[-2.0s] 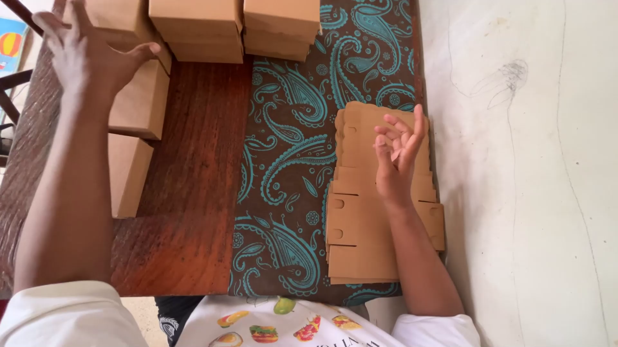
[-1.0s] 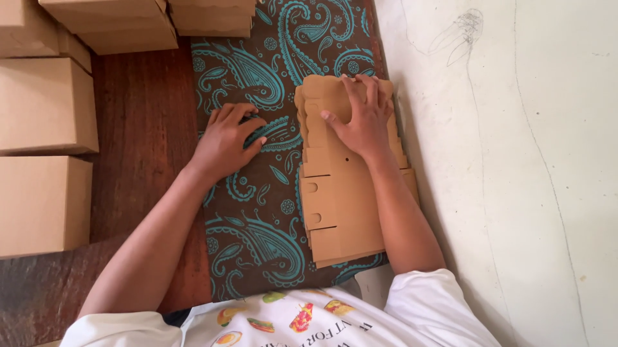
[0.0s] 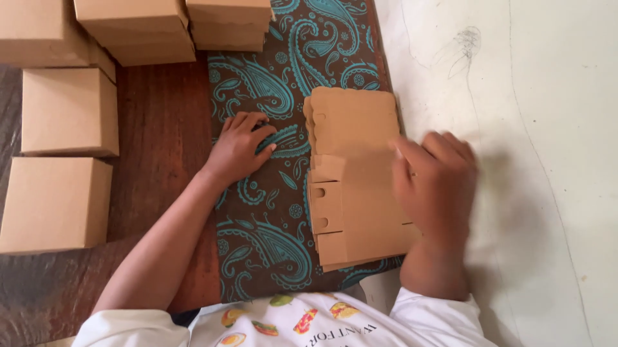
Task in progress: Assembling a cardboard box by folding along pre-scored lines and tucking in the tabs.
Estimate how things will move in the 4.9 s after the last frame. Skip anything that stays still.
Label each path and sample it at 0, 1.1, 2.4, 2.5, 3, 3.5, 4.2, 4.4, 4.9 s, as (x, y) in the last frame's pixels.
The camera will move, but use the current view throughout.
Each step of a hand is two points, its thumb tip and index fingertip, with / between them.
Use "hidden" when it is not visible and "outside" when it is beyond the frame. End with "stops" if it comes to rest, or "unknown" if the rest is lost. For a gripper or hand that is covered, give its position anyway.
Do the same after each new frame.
flat die-cut cardboard box blank: (375, 193) hidden (266, 173) (267, 173) (268, 171) (258, 170) (262, 165) stops
left hand: (273, 148)/(272, 134) (268, 141)/(268, 131) (218, 108)/(210, 93) (214, 109)/(207, 94) (219, 103)/(230, 98) (227, 114)/(232, 107) (255, 128)/(245, 98) (255, 128)/(245, 99) (236, 119)/(222, 98)

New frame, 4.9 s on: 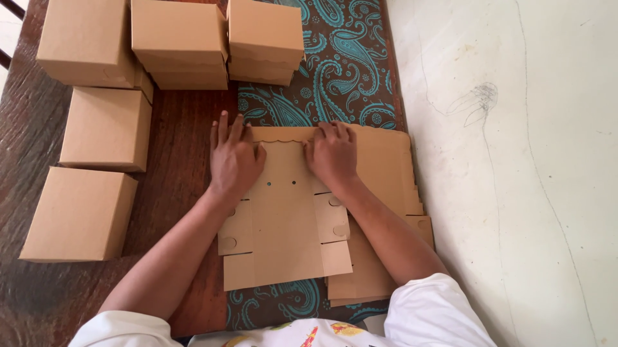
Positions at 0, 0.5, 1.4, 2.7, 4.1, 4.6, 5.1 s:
left hand: (259, 147)/(249, 126) (268, 150)/(268, 132) (308, 205)/(305, 180) (311, 228)/(302, 216) (294, 220)/(296, 194) (277, 198)/(286, 185) (273, 191)/(275, 186)
right hand: (306, 144)/(314, 132) (304, 143)/(305, 127) (324, 179)/(319, 181) (298, 172)/(287, 164) (306, 212)/(307, 209) (288, 280)/(255, 249) (300, 232)/(288, 223)

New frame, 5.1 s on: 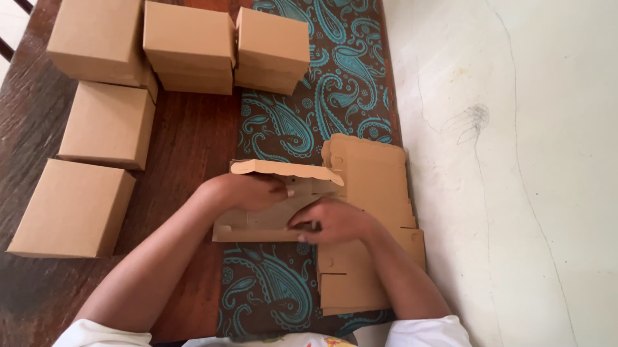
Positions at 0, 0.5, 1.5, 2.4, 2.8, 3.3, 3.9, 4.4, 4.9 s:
flat die-cut cardboard box blank: (283, 204) (282, 197) (284, 161) (279, 155) (279, 155) (280, 156) (285, 160) (288, 198) (287, 208)
left hand: (271, 197)/(274, 192) (270, 212)/(274, 199) (248, 181)/(256, 166) (244, 145)/(257, 135) (243, 145)/(256, 137) (245, 145)/(259, 135) (207, 120)/(251, 123) (245, 175)/(274, 178) (277, 203)/(283, 205)
right hand: (299, 237)/(287, 228) (263, 230)/(273, 203) (341, 155)/(354, 125) (266, 213)/(260, 189) (289, 200)/(290, 195) (302, 190)/(308, 189) (348, 149)/(344, 137) (341, 184)/(319, 184) (316, 224)/(301, 214)

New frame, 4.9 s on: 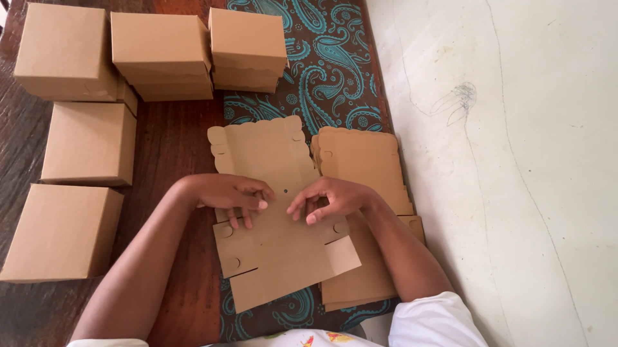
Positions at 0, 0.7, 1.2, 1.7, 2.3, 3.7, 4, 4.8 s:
flat die-cut cardboard box blank: (276, 208) (277, 206) (276, 203) stops
left hand: (265, 204)/(273, 204) (281, 151)/(278, 127) (284, 157)/(278, 131) (241, 128)/(233, 109) (255, 135)/(253, 125) (234, 147)/(226, 124) (240, 143)/(243, 135) (242, 151)/(243, 141)
right hand: (307, 221)/(291, 213) (313, 196)/(308, 197) (305, 143)/(307, 131) (305, 143)/(305, 121) (286, 151)/(286, 130) (308, 144)/(312, 118) (304, 145)/(303, 119) (300, 147)/(296, 137)

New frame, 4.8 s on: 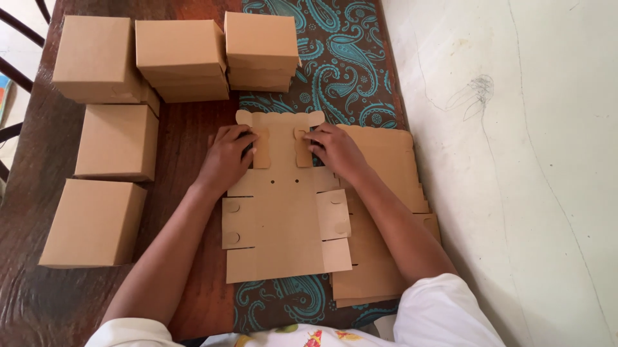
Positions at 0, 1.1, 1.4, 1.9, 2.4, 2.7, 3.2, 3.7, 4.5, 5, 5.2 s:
flat die-cut cardboard box blank: (286, 196) (282, 173) (281, 169) (276, 175) (276, 177) (277, 180) (279, 178) (286, 160) (292, 166) stops
left hand: (254, 148)/(256, 139) (238, 149)/(245, 131) (233, 144)/(242, 137) (247, 157)/(256, 144) (245, 158)/(252, 152) (256, 185)/(259, 152) (242, 160)/(249, 150) (238, 151)/(246, 131) (263, 176)/(265, 168) (269, 178)/(270, 177) (270, 190)/(272, 176)
right hand: (311, 144)/(307, 134) (319, 151)/(319, 123) (322, 145)/(320, 122) (312, 154)/(303, 145) (306, 164)/(301, 154) (306, 178)/(297, 146) (311, 158)/(313, 153) (336, 136)/(322, 121) (318, 172)/(310, 163) (315, 174)/(309, 160) (316, 198)/(300, 159)

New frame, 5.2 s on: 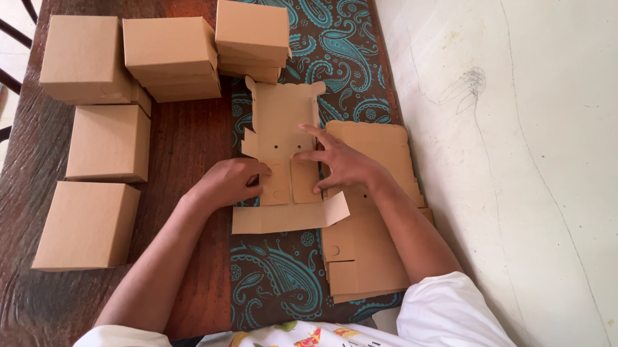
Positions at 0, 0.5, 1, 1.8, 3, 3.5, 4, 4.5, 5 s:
flat die-cut cardboard box blank: (288, 163) (285, 163) (288, 163) (286, 165) (287, 173) (281, 179) stops
left hand: (264, 188)/(266, 175) (235, 186)/(244, 180) (236, 213)/(241, 183) (264, 228)/(243, 186) (308, 218)/(302, 210) (298, 194)/(296, 196) (298, 152)/(296, 134) (301, 158)/(300, 132) (303, 157)/(304, 118)
right hand: (311, 195)/(294, 157) (331, 178)/(324, 166) (348, 201)/(323, 178) (312, 213)/(295, 155) (306, 166)/(305, 152) (311, 144)/(308, 130) (309, 150)/(307, 116) (308, 148)/(302, 112) (308, 141)/(308, 121)

